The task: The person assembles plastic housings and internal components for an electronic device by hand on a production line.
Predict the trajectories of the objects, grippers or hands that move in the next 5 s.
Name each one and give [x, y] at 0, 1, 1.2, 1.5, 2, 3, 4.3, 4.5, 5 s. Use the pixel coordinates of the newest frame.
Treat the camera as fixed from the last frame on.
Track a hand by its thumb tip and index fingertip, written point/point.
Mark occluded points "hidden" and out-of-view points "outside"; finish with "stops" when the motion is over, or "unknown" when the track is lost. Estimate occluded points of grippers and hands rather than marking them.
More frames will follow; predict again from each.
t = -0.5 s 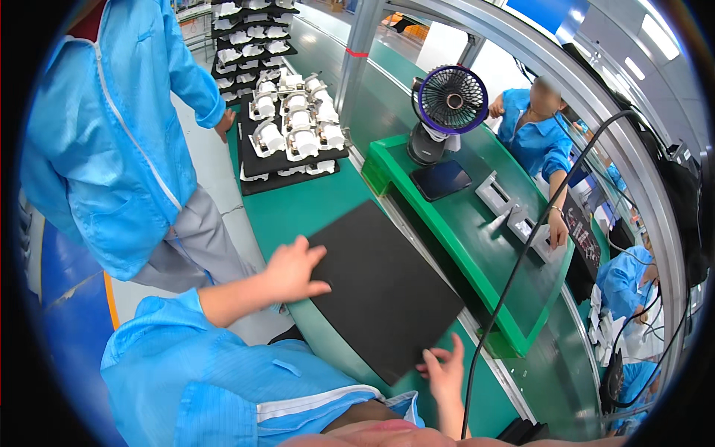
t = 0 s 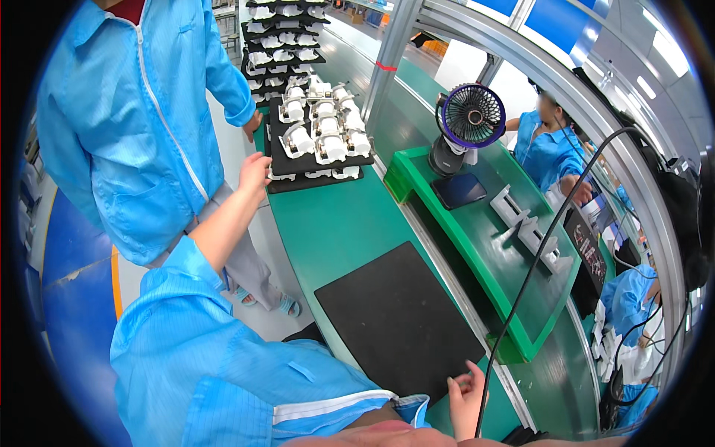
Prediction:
stack of black foam trays with white components: [317, 136] [323, 144] [322, 146] [327, 163] [328, 167] [326, 174] stops
white curved inner component with ribbon cable: [341, 95] [347, 94] [347, 95] [354, 110] [341, 99] [345, 124] [426, 345] [440, 340] [420, 332]
white plastic housing shell: [508, 207] [508, 207] [508, 207] [508, 207] [508, 207] [508, 207] [494, 192] [493, 192] [417, 249]
left hand: [267, 157]/[256, 150] [275, 146]/[274, 155] [276, 145]/[272, 164] [279, 166]/[274, 181] [280, 191]/[278, 196] [356, 124]/[347, 115] [494, 194]/[489, 161] [505, 194]/[497, 159] [381, 246]/[424, 188]
right hand: [448, 385]/[469, 364] [366, 185]/[370, 179] [366, 182]/[365, 183] [372, 200]/[371, 206] [385, 218]/[384, 214] [397, 298]/[406, 282] [426, 366]/[441, 343] [422, 363]/[449, 348] [400, 368]/[445, 343]

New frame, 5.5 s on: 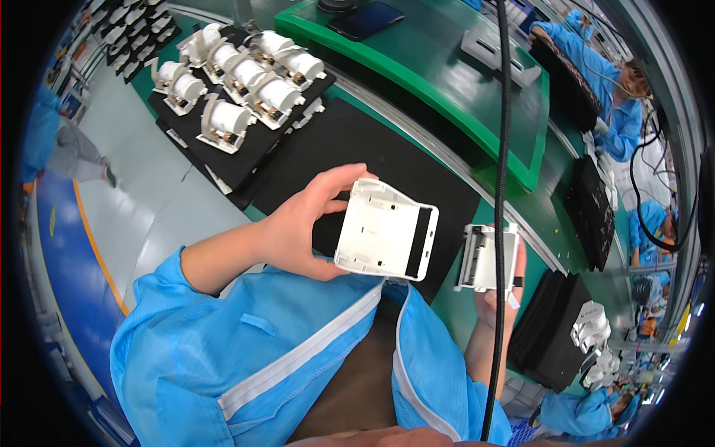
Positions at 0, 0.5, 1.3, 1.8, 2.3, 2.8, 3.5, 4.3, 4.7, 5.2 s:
white curved inner component with ribbon cable: [489, 259] [416, 252] [399, 252] [388, 260] [372, 259] [365, 262] [368, 236] [398, 235] [398, 241] [398, 246]
white plastic housing shell: [385, 231] [375, 262] [378, 282] [365, 284] [374, 264] [366, 258] [343, 287] [336, 280] [350, 293] [351, 295]
left hand: [343, 270]/[362, 162] [359, 281]/[396, 199] [367, 286]/[407, 208] [355, 289]/[399, 213] [340, 287]/[383, 215] [339, 279]/[379, 217] [333, 266]/[383, 199] [375, 209]/[393, 202] [373, 241]/[396, 215] [372, 251]/[396, 216]
right hand: [489, 294]/[509, 228] [416, 280]/[432, 219] [402, 281]/[418, 226] [396, 293]/[408, 240] [382, 291]/[397, 237] [377, 285]/[386, 242] [387, 294]/[390, 245] [395, 255]/[416, 216] [396, 259]/[414, 224] [395, 266]/[409, 230]

